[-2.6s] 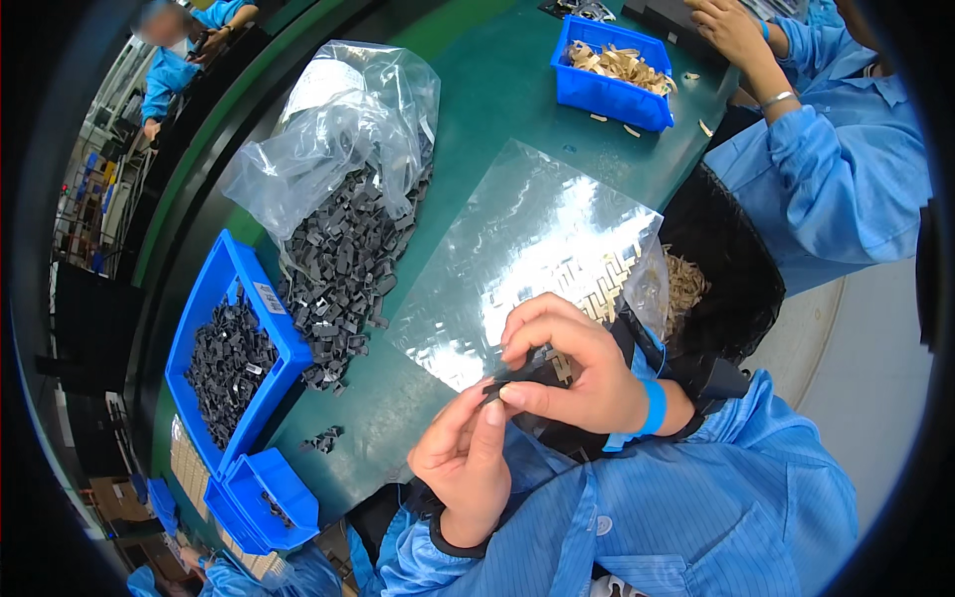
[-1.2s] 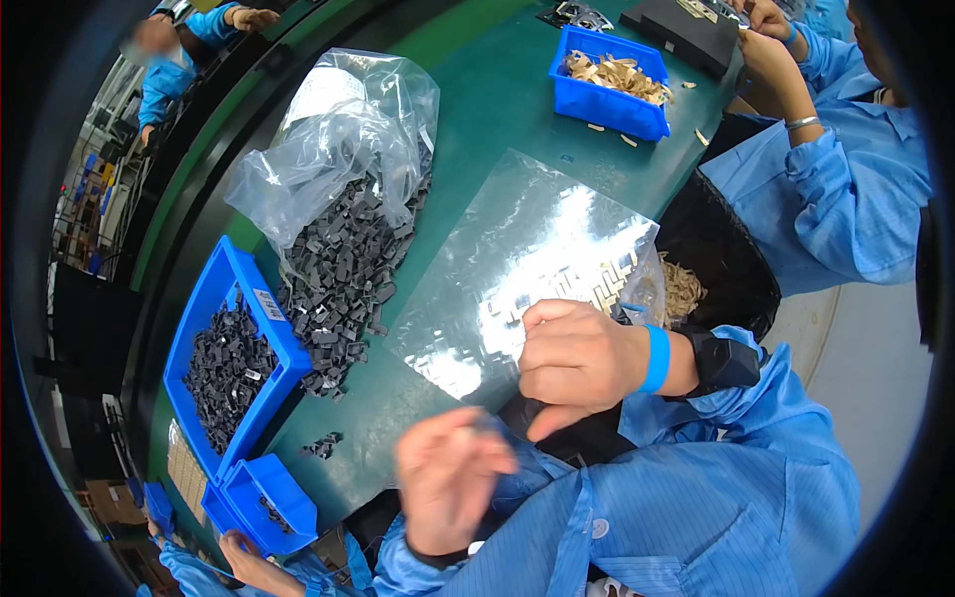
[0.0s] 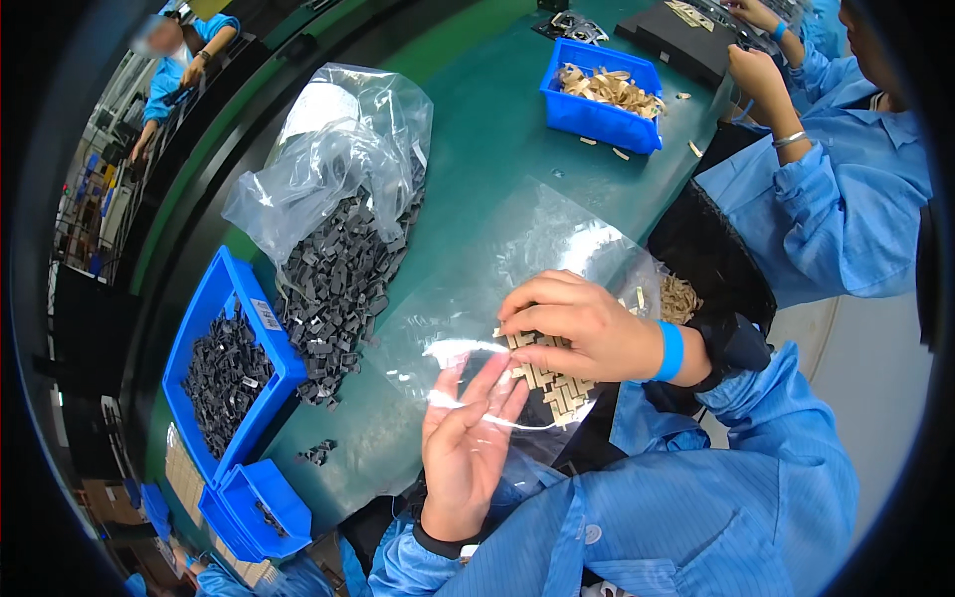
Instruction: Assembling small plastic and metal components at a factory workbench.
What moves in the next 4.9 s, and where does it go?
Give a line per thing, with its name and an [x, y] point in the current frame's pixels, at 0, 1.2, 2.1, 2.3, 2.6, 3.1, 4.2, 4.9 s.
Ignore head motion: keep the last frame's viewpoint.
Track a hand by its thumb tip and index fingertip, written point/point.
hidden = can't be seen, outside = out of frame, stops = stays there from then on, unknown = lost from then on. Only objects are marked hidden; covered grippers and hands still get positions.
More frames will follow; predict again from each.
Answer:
clear sheet of beige adhesive strips: [504, 325] [506, 301] stops
small adhesive strip with beige backing: [500, 333] [484, 392] [487, 408] [492, 408] [485, 410] [524, 404] [464, 411] [508, 429]
left hand: [480, 400]/[463, 348] [472, 412]/[476, 403] [493, 419]/[501, 402] [496, 418]/[499, 405] [482, 423]/[492, 413] [512, 413]/[531, 406] [452, 427]/[456, 413] [494, 452]/[511, 454]
right hand: [525, 365]/[515, 337] [512, 400]/[518, 391] [508, 412]/[506, 401] [513, 412]/[510, 403] [610, 326]/[608, 319] [547, 408]/[543, 389] [661, 319]/[673, 319] [523, 434]/[525, 428]

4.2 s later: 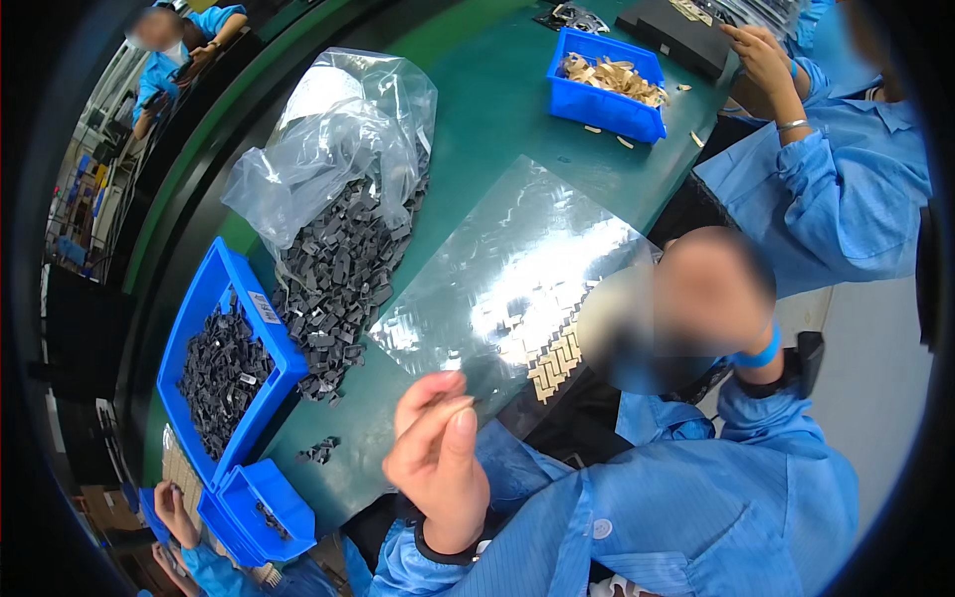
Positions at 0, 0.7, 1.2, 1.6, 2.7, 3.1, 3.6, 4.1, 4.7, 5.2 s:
small black plastic part: hidden hidden hidden hidden [498, 407] [500, 407] [502, 403] [502, 403] [451, 415] [500, 325]
small adhesive strip with beige backing: [477, 398] [524, 416] [515, 337] [522, 338] [500, 390] [501, 389] [501, 389] [503, 396] hidden hidden
left hand: [466, 416]/[469, 401] [507, 441]/[526, 443] [336, 348]/[310, 342] [317, 351]/[297, 341] [500, 423]/[486, 382] [505, 421]/[492, 381] [494, 418]/[495, 384] [495, 419]/[497, 389] [476, 424]/[445, 372] [502, 347]/[460, 283]
right hand: [670, 300]/[681, 300] [540, 420]/[541, 414] [540, 335]/[543, 335] [546, 338]/[548, 339] [524, 401]/[524, 397] [523, 399]/[523, 394] [517, 404]/[527, 397] unknown

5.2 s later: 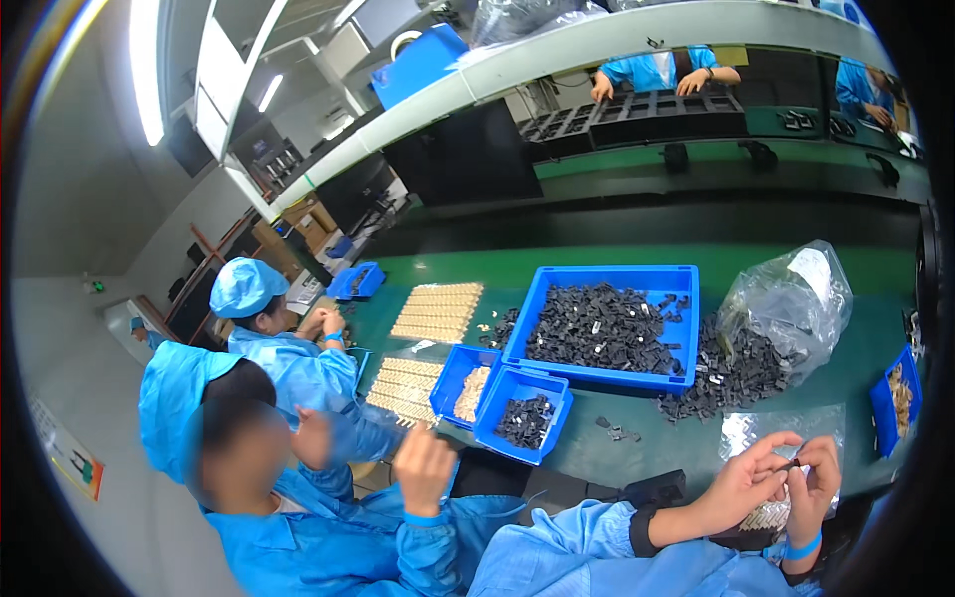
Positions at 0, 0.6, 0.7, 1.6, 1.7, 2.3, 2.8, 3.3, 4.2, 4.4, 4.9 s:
clear sheet of beige adhesive strips: [776, 463] [776, 463] [776, 463] [776, 463] [776, 463] [779, 458] [782, 453] [789, 457] [834, 437] [833, 440] [848, 441]
small black plastic part: [789, 467] [773, 496] [782, 501] [783, 488] [777, 498] hidden hidden hidden hidden hidden hidden
small adhesive strip with beige backing: hidden hidden hidden hidden hidden hidden [770, 475] [785, 468] [811, 454] [822, 459] [825, 473]
left hand: [781, 477]/[797, 435] [759, 507]/[783, 477] [764, 512]/[788, 482] [768, 481]/[781, 480] [762, 483]/[774, 486] [720, 445]/[740, 414] [751, 483]/[773, 451] [753, 481]/[769, 455] [774, 469]/[804, 433] [768, 493]/[788, 451] [773, 480]/[803, 442]
right hand: [791, 473]/[801, 467] [793, 497]/[780, 503] [799, 500]/[785, 508] [781, 496]/[795, 492] [771, 510]/[793, 501] [773, 510]/[785, 498] [761, 492]/[776, 472] [767, 480]/[776, 468] [810, 463]/[812, 458] [823, 465]/[825, 458] [828, 480]/[830, 470]

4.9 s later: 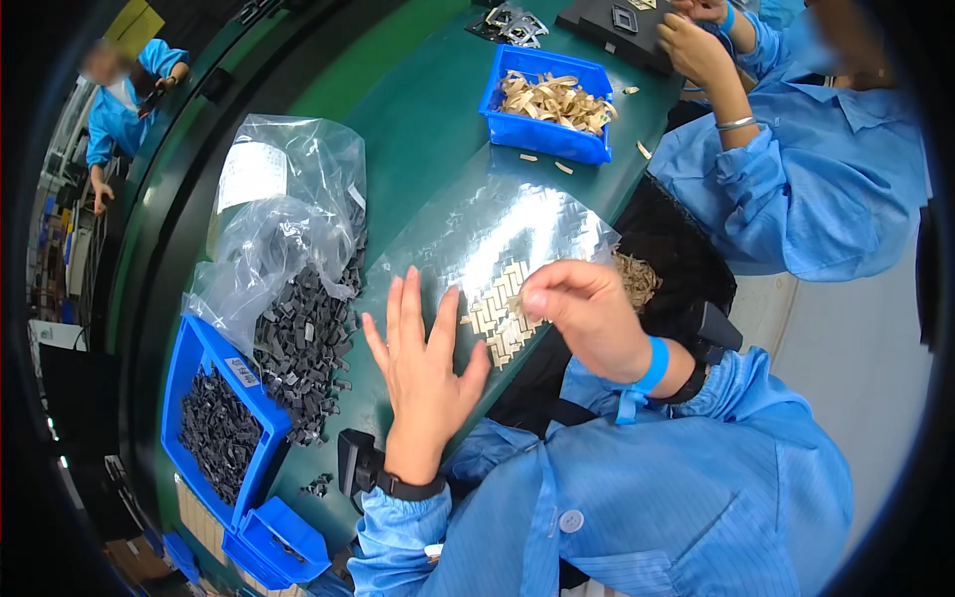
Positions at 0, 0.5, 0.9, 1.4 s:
small adhesive strip with beige backing: [518, 301] [483, 383] [480, 383] [497, 390]
left hand: [477, 350]/[454, 294] [474, 393]/[479, 382] [469, 396]/[464, 380] [495, 402]/[490, 386]
right hand: [534, 302]/[523, 288] [497, 367]/[493, 365] [498, 388]/[500, 379] [519, 403]/[526, 395]

